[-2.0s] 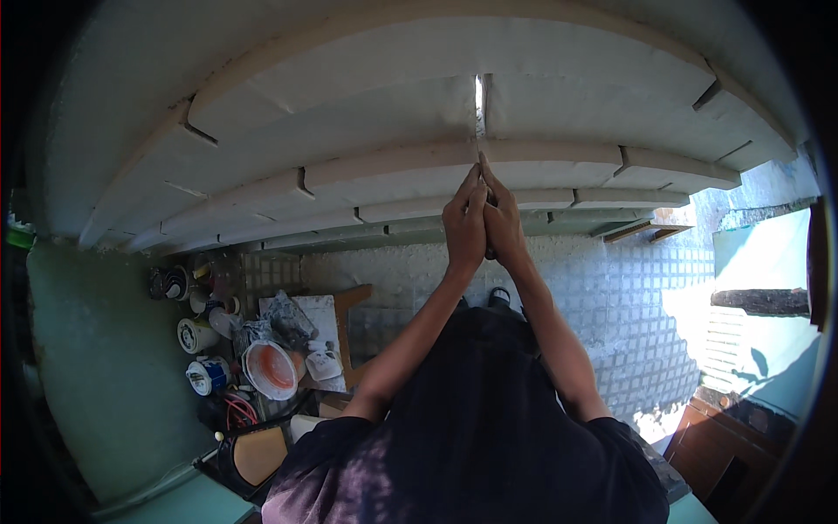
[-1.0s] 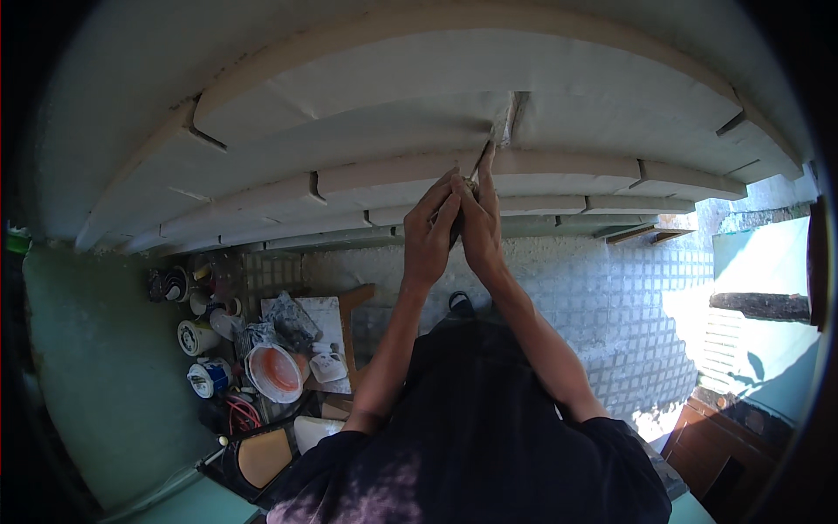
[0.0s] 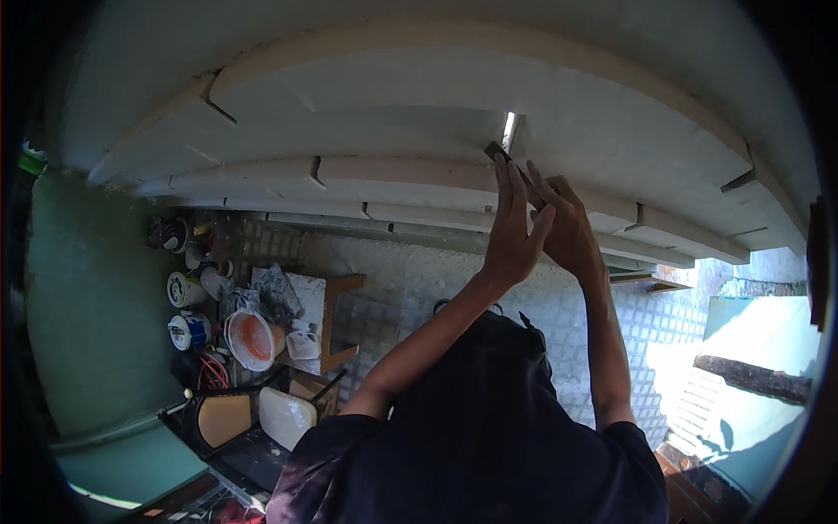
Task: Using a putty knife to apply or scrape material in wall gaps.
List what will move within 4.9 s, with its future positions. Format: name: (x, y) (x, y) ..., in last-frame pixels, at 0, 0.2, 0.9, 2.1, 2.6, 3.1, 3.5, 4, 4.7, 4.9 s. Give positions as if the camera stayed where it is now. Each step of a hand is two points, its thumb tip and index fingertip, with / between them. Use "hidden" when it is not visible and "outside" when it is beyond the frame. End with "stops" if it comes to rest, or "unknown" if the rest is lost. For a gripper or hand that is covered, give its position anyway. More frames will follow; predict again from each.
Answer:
metal putty knife with dark handle: (519, 174) (530, 180) (529, 181) (522, 177) (507, 179) (463, 171) (495, 177) (400, 172) (476, 220) (474, 208)
left hand: (550, 210)/(507, 162) (554, 198)/(503, 158) (559, 187)/(502, 155) (546, 186)/(489, 157) (532, 182)/(474, 156) (482, 171)/(433, 151) (512, 175)/(459, 155) (410, 163)/(379, 156) (487, 234)/(484, 189) (461, 238)/(458, 183)
right hand: (533, 205)/(528, 163) (546, 209)/(534, 179) (543, 202)/(534, 185) (536, 199)/(527, 184) (520, 200)/(515, 187) (482, 197)/(473, 183) (512, 199)/(504, 186) (420, 201)/(412, 184) (458, 237)/(476, 198) (450, 223)/(474, 191)

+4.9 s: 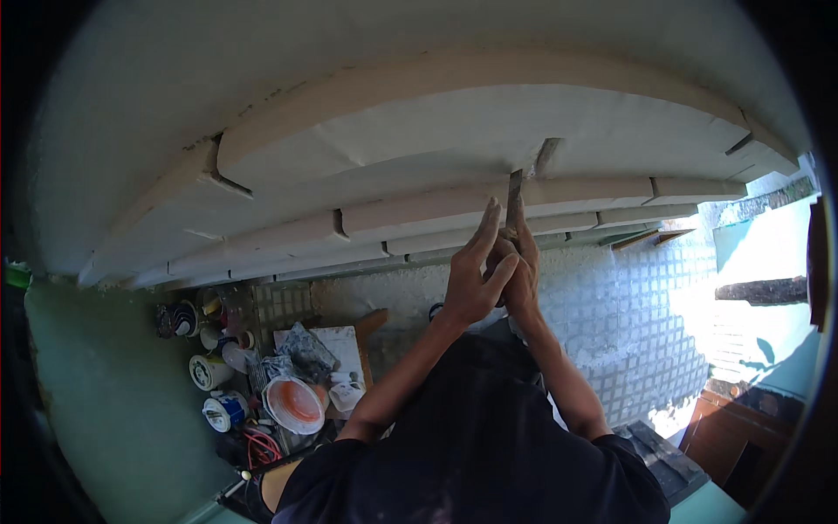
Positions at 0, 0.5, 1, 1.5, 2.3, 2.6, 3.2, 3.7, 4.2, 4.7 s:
metal putty knife with dark handle: (511, 225) (490, 226) (471, 226) (463, 197) (478, 188) (471, 192) (466, 192) (473, 194) (477, 192) (492, 187)
left hand: (510, 259)/(493, 206) (464, 264)/(461, 225) (446, 262)/(442, 220) (433, 220)/(446, 187) (434, 207)/(454, 191) (433, 213)/(455, 196) (429, 219)/(445, 196) (436, 216)/(432, 235) (439, 216)/(443, 232) (443, 196)/(459, 221)
right hand: (490, 245)/(501, 207) (475, 223)/(505, 195) (463, 211)/(506, 186) (462, 185)/(504, 182) (484, 176)/(525, 179) (481, 177)/(516, 178) (477, 178)/(514, 175) (462, 185)/(508, 178) (465, 178)/(514, 174) (476, 170)/(526, 172)

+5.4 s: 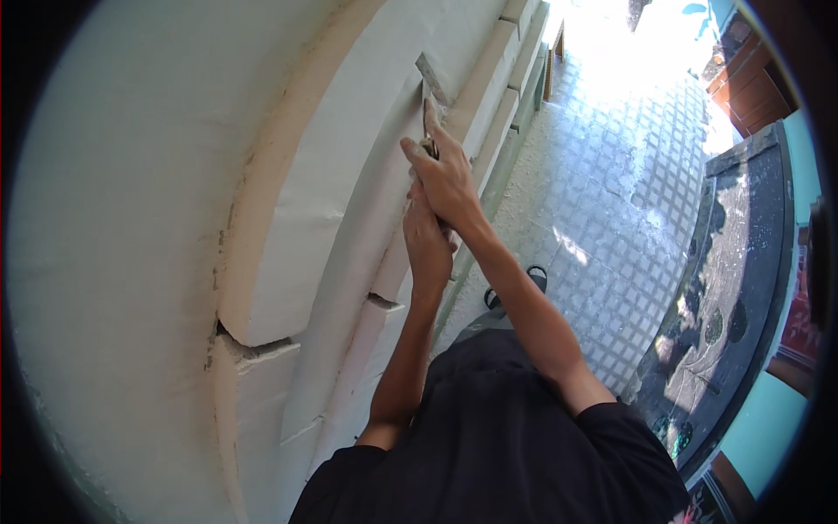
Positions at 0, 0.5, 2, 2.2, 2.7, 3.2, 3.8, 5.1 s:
metal putty knife with dark handle: (428, 147) (435, 148) (434, 183) (434, 172) (433, 171) (427, 169) (433, 158) (427, 142)
left hand: (411, 189)/(445, 207) (416, 190)/(446, 209) (423, 214)/(451, 232) (421, 214)/(449, 224) (423, 207)/(450, 223) (421, 212)/(442, 225) (425, 204)/(450, 219) (413, 186)/(441, 212)
right hand: (407, 150)/(433, 108) (412, 149)/(437, 108) (418, 178)/(435, 142) (416, 173)/(433, 134) (417, 167)/(438, 126) (411, 168)/(431, 128) (415, 159)/(436, 117) (404, 145)/(427, 112)

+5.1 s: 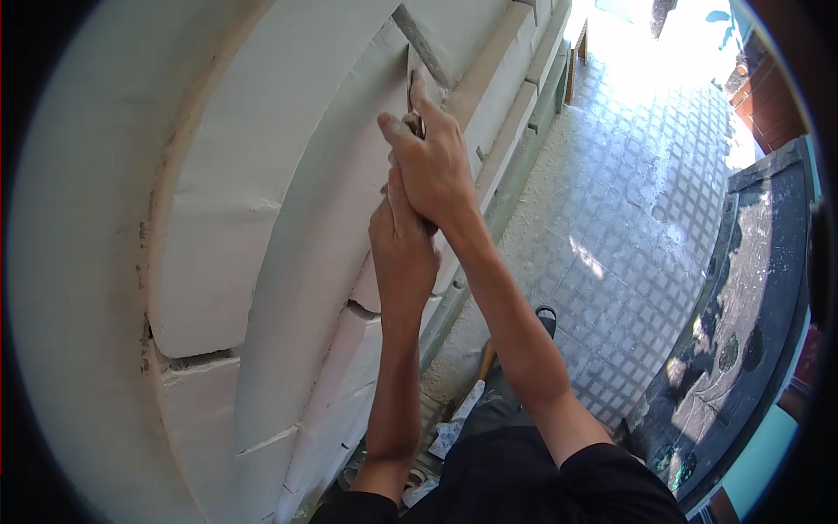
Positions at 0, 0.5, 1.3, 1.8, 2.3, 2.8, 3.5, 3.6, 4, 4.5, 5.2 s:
metal putty knife with dark handle: (414, 126) (398, 148) (437, 177) (482, 255) (438, 124) (381, 81) (388, 43) (402, 18) (397, 29) (409, 16) (423, 10)
left hand: (393, 177)/(430, 211) (376, 202)/(423, 234) (421, 219)/(453, 243) (457, 289)/(483, 299) (412, 181)/(449, 193) (341, 151)/(387, 171) (350, 105)/(392, 137) (367, 72)/(406, 110) (365, 87)/(405, 117) (383, 69)/(416, 109) (403, 56)/(430, 93)
right hand: (383, 127)/(417, 93) (376, 144)/(411, 97) (412, 175)/(440, 123) (461, 252)/(491, 200) (415, 111)/(445, 72) (366, 75)/(404, 37) (380, 33)/(376, 38) (394, 15)/(389, 22) (385, 21)/(380, 28) (394, 9)/(394, 13) (404, 7)/(405, 11)

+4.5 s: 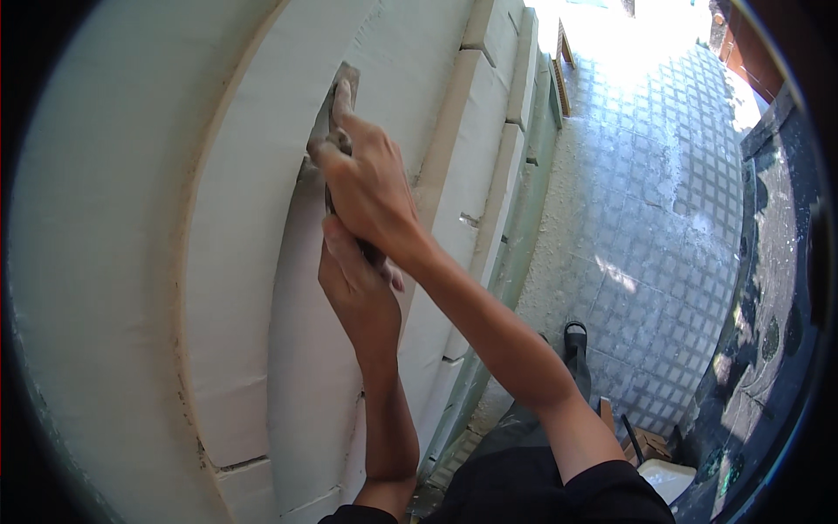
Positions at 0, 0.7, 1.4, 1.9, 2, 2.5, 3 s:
metal putty knife with dark handle: (339, 145) (351, 132) (362, 104) (366, 88) (367, 53) (373, 39) (380, 27)
left hand: (324, 224)/(373, 238) (338, 204)/(383, 218) (353, 171)/(399, 191) (352, 150)/(398, 172) (357, 100)/(396, 129) (368, 86)/(400, 122) (374, 67)/(405, 99)
right hand: (320, 147)/(333, 133) (332, 136)/(342, 127) (344, 115)/(336, 105) (350, 100)/(342, 89) (354, 66)/(348, 57) (366, 44)/(370, 41) (371, 31)/(366, 33)

